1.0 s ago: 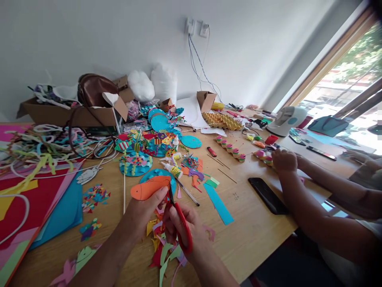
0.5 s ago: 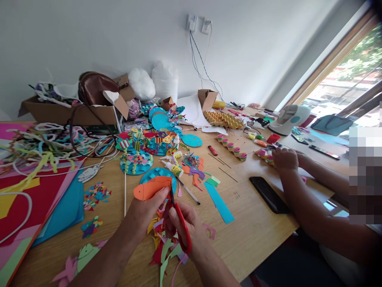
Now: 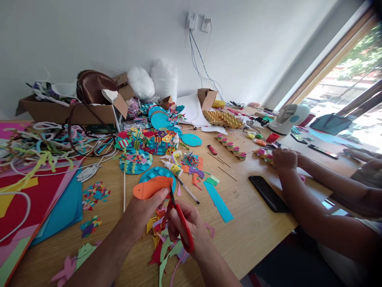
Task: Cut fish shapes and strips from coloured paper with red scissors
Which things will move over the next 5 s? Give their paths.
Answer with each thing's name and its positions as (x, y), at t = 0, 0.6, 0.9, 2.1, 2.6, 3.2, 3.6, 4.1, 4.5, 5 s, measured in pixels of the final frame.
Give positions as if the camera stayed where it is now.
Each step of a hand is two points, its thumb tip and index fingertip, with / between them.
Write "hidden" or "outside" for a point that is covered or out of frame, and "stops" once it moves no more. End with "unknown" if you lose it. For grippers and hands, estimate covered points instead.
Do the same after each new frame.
red-handled scissors: (178, 212) (178, 214) (179, 214) (181, 221) (181, 216) stops
orange paper fish: (152, 187) (153, 187) (153, 187) (155, 210) (158, 213) (164, 216) (166, 216) (170, 217) (169, 218) (166, 220)
left hand: (167, 188)/(163, 201) (165, 192)/(158, 206) (166, 192)/(157, 207) (164, 199)/(167, 204) (171, 197)/(168, 195) (172, 192)/(167, 198) (173, 191)/(169, 199) (174, 192)/(170, 200) stops
right hand: (170, 208)/(162, 219) (168, 214)/(172, 228) (168, 218)/(172, 229) (172, 227)/(187, 234) (175, 219)/(171, 232) (177, 216)/(174, 232) (176, 216)/(174, 230) (170, 217)/(168, 228) (171, 215)/(166, 228) (173, 217)/(171, 230)

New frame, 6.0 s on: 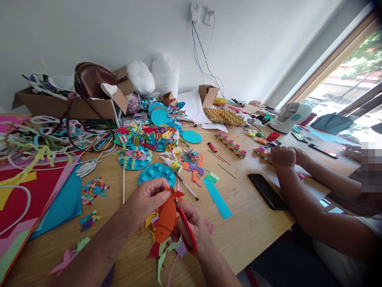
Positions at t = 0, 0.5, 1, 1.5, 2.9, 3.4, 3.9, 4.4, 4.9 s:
orange paper fish: (167, 218) (164, 220) (162, 220) (158, 219) (153, 218) (156, 217) (157, 217) (157, 217) (154, 217)
right hand: (171, 213)/(167, 226) (172, 217)/(173, 228) (171, 217)/(177, 228) (171, 217)/(178, 228) (173, 220)/(180, 230) (173, 218)/(176, 228) (172, 218)/(176, 228) (172, 216)/(179, 228) (172, 220)/(182, 231)

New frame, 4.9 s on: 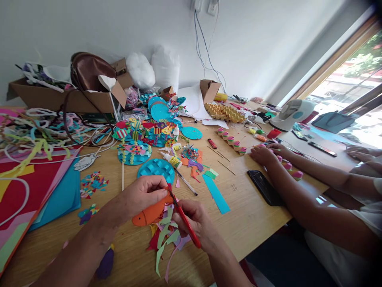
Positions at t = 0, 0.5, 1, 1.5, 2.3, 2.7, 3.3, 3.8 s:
red-handled scissors: (180, 210) (180, 213) (183, 200) (173, 197) (171, 200) stops
orange paper fish: (152, 211) (152, 207) (159, 177) (150, 172) (147, 171) (150, 172) (151, 169) (154, 166)
left hand: (169, 192)/(167, 199) (170, 193)/(166, 200) (162, 172)/(158, 163) (163, 171)/(162, 174) (160, 173)/(161, 176) (163, 175)/(163, 180) stops
right hand: (171, 214)/(181, 225) (173, 218)/(180, 228) (174, 198)/(173, 212) (166, 192)/(162, 207) (162, 198)/(165, 214) (164, 198)/(166, 212) (161, 199)/(166, 212) (161, 201)/(169, 214)

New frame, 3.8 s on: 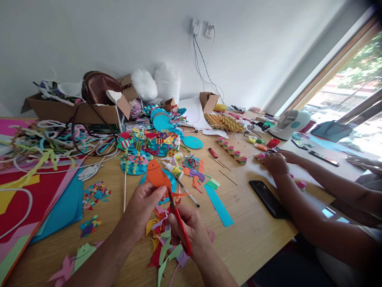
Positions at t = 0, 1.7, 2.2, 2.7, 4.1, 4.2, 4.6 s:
orange paper fish: (158, 177) (163, 177) (164, 178) (164, 179) (164, 184) stops
left hand: (167, 187)/(169, 190) (167, 187)/(171, 193) (167, 188)/(171, 193) (167, 187)/(173, 188) (170, 189)/(169, 200) (170, 189)/(169, 200) (172, 191)/(173, 199)

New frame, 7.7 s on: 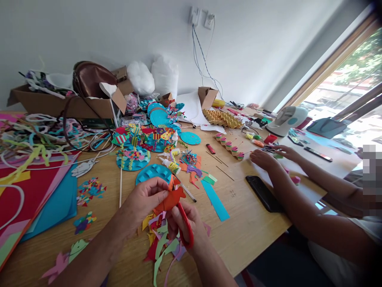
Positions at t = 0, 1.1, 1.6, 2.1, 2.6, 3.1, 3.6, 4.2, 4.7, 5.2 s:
left hand: (173, 192)/(170, 189) (171, 189)/(166, 196) (170, 190)/(166, 198) (171, 191)/(168, 198) (170, 190)/(166, 199) (168, 194)/(164, 200) (170, 194)/(167, 199) stops
right hand: (171, 207)/(168, 221) (169, 212)/(167, 226) (170, 212)/(164, 225) (171, 212)/(165, 226) (170, 214)/(167, 228) (170, 216)/(168, 228) (169, 217)/(174, 228) (171, 216)/(173, 225) (172, 216)/(176, 227) (169, 222)/(177, 229)

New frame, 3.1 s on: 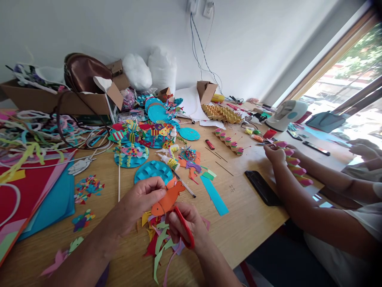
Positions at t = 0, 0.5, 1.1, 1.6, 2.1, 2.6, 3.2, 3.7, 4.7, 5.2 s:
red-handled scissors: (177, 212) (180, 214) (181, 212) (181, 213) (181, 213) (181, 215) (181, 214) (181, 215) (176, 217) (193, 204)
orange paper fish: (168, 199) (169, 199) (171, 200) (171, 200) (169, 202) (168, 202) (169, 202) (169, 203) (141, 193) (144, 195)
left hand: (167, 191)/(163, 197) (169, 190)/(166, 196) (171, 190)/(169, 196) (170, 192)/(169, 196) (169, 193)/(167, 197) (169, 192)/(168, 196) (171, 192)/(169, 196) (170, 194)/(168, 197) (154, 195)/(152, 194) (156, 199)/(154, 198)
right hand: (169, 213)/(168, 224) (169, 213)/(174, 224) (171, 213)/(172, 221) (171, 213)/(175, 224) (168, 218)/(176, 225) (170, 219)/(175, 226) (169, 217)/(173, 224) (169, 220)/(175, 225) (175, 221)/(175, 237) (183, 213)/(181, 212)

